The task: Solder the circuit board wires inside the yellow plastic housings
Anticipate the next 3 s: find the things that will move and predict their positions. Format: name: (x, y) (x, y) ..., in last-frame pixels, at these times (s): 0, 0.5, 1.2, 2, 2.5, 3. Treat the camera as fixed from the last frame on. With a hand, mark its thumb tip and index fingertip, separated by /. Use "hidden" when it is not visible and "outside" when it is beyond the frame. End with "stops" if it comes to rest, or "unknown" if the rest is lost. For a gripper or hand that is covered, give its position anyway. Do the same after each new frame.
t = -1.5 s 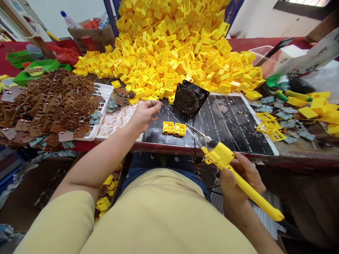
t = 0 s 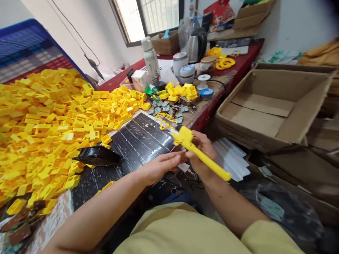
yellow soldering iron: (191, 145) (180, 152) (134, 166) (158, 207) (141, 245) outside
thin solder wire: hidden hidden (190, 73) (164, 151) (214, 53) hidden
left hand: (181, 153)/(182, 153) (189, 149)/(187, 153) (144, 166)/(145, 163) (173, 224)/(178, 196) outside/(166, 236) outside
right hand: (187, 152)/(191, 134) (175, 170)/(194, 142) (187, 59)/(191, 56) (159, 143)/(157, 131) (187, 23)/(185, 35) unknown

